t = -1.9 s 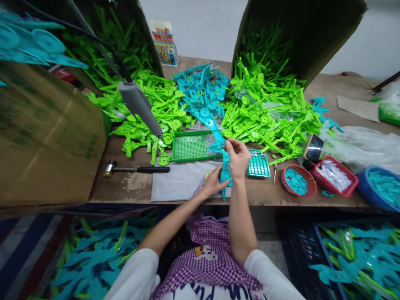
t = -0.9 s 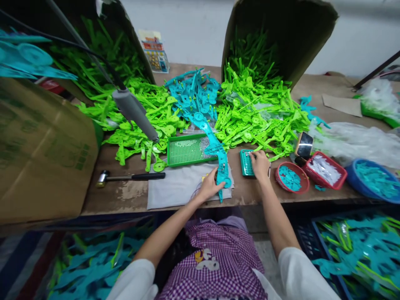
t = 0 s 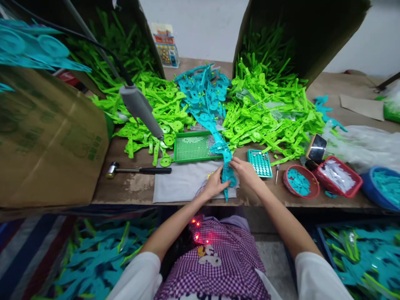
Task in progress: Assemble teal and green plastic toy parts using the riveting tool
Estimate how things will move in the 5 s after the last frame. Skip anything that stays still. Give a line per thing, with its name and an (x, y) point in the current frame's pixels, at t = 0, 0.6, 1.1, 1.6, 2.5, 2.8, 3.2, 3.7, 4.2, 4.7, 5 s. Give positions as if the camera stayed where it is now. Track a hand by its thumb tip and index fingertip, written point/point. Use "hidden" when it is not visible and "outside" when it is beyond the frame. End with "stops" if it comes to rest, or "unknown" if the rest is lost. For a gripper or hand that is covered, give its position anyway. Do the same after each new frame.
long teal plastic bow body: (220, 145) (218, 143) (223, 174) (215, 178) stops
thin wire with LED lights: (199, 231) (199, 231) (213, 218) (225, 190) (238, 196) (225, 195) (209, 195) (214, 196) (199, 190) (200, 198) (213, 200)
left hand: (230, 182)/(227, 166) (230, 185)/(225, 167) (224, 217)/(226, 211) (229, 189)/(227, 193) (224, 215)/(225, 208) (197, 218)/(199, 217) (213, 198)/(217, 191) (213, 203)/(212, 198) (194, 197)/(193, 192) (201, 202)/(201, 199) (214, 210)/(218, 205)
right hand: (231, 167)/(227, 167) (230, 171)/(227, 166) (244, 188)/(242, 185) (233, 194)/(232, 190) (256, 187)/(257, 185) (263, 172)/(264, 172) (209, 210)/(208, 199) (213, 208)/(213, 205) (282, 188)/(284, 183) (321, 233)/(329, 229) (209, 209)/(206, 190)

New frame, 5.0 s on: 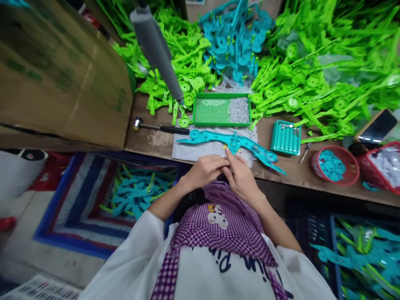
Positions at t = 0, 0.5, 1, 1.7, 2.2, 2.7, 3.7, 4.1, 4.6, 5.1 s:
thin wire with LED lights: (226, 165) (237, 176) (238, 144) (236, 146) (236, 147) (236, 147) (235, 148) (233, 151) (235, 150) (234, 147)
left hand: (226, 172)/(231, 169) (233, 173)/(234, 167) (222, 141)/(219, 143) (231, 140)/(221, 142) (231, 142)/(222, 143) (233, 145)/(233, 146) (232, 147)/(229, 135) (230, 159)/(231, 160) (232, 150)/(231, 151) (226, 141)/(224, 144)
right hand: (222, 169)/(220, 152) (243, 181)/(240, 178) (252, 148)/(250, 149) (247, 151)/(248, 155) (244, 150)/(245, 154) (244, 152)/(245, 153) (242, 149)/(240, 152) (239, 151)/(237, 153) (238, 151)/(238, 148) (240, 152)/(238, 154)

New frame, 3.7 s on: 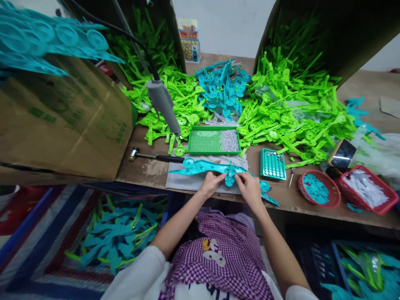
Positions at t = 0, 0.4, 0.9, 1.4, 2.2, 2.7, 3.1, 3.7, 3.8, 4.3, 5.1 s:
long teal plastic bow body: (230, 172) (229, 175) (230, 177) (229, 176) (230, 177) (229, 178) (229, 177) (228, 178) (229, 179) (229, 178) (231, 183)
thin wire with LED lights: (230, 175) (228, 179) (230, 177) (228, 174) (228, 174) (227, 174) (217, 171) (215, 171) (216, 172) (196, 167) (184, 172)
left hand: (227, 175)/(224, 163) (225, 187)/(227, 187) (227, 177)/(226, 178) (221, 168)/(219, 171) (220, 169)/(218, 171) (222, 172)/(220, 175) (201, 163)/(200, 164) (203, 169)/(203, 170) (202, 168)/(201, 170) (177, 154)/(176, 159) (164, 161)/(164, 161)
right hand: (236, 177)/(234, 178) (234, 178)/(232, 180) (233, 178)/(232, 175) (235, 179)/(233, 180) (236, 181)/(234, 180) (236, 182)/(231, 182) (236, 184)/(234, 178) (233, 176)/(228, 175) (233, 174)/(229, 173) (253, 193)/(253, 187) (242, 184)/(246, 178)

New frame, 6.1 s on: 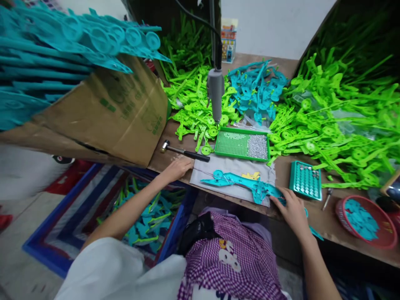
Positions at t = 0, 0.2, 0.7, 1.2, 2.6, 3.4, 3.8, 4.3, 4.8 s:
green plastic arm with round end: hidden hidden (176, 134) (168, 143) (159, 145) (148, 138) stops
green plastic arm with round end: hidden hidden hidden hidden hidden (175, 125) (171, 134) (155, 145) (162, 147)
left hand: (187, 167)/(193, 168) (191, 169)/(194, 165) (182, 140)/(177, 134) (173, 157)/(170, 154) (161, 161)/(155, 159) (183, 131)/(181, 127) (177, 142)/(167, 135) (161, 156)/(158, 156) (154, 159)/(153, 160)
right hand: (272, 198)/(275, 188) (272, 198)/(274, 188) (254, 191)/(251, 181) (239, 195)/(236, 188) (227, 173)/(224, 172) (207, 154)/(205, 151) (210, 149)/(206, 144) (200, 154)/(201, 152) (173, 170)/(167, 162)

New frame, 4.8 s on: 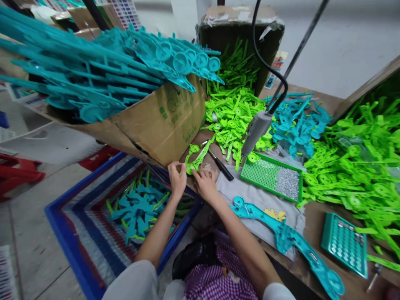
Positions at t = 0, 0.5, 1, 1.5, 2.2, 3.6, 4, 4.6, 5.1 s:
green plastic arm with round end: hidden (223, 140) (212, 146) (203, 147) (197, 159) (197, 159) (197, 159) (197, 159) hidden
green plastic arm with round end: hidden hidden hidden hidden (229, 148) (221, 167) (207, 153) hidden hidden
left hand: (182, 166)/(181, 166) (228, 145)/(227, 136) (207, 159)/(207, 154) (204, 157)/(204, 150) (207, 131)/(207, 133) (191, 170)/(184, 164) (192, 168)/(184, 161) (227, 150)/(226, 140) (236, 144)/(241, 142)
right hand: (197, 182)/(193, 171) (232, 174)/(230, 169) (234, 175)/(235, 166) (240, 184)/(238, 178) (224, 153)/(231, 146) (221, 186)/(223, 178) (202, 167)/(205, 161) (235, 156)/(232, 150) (237, 160)/(237, 149)

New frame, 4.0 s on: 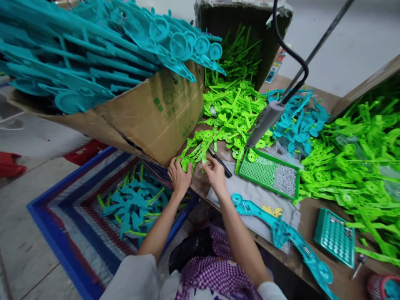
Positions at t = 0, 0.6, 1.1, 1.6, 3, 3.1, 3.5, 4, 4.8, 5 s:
green plastic arm with round end: hidden hidden (238, 148) (224, 164) (204, 138) (205, 138) hidden hidden hidden hidden
green plastic arm with round end: hidden hidden hidden hidden hidden hidden hidden hidden (277, 145) (263, 138)
left hand: (190, 165)/(181, 158) (227, 147)/(227, 136) (235, 140)/(240, 138) (216, 145)/(224, 143) (205, 143)/(207, 132) (210, 143)/(212, 131) (206, 137)/(204, 129) (203, 135)/(208, 129) (276, 148)/(278, 137) (267, 131)/(261, 118)
right hand: (201, 164)/(203, 158) (235, 154)/(233, 148) (237, 158)/(237, 146) (245, 157)/(242, 155) (227, 164)/(224, 160) (233, 162)/(230, 158) (237, 154)/(235, 152) (208, 169)/(204, 167) (288, 208)/(276, 203) (300, 204)/(288, 201)

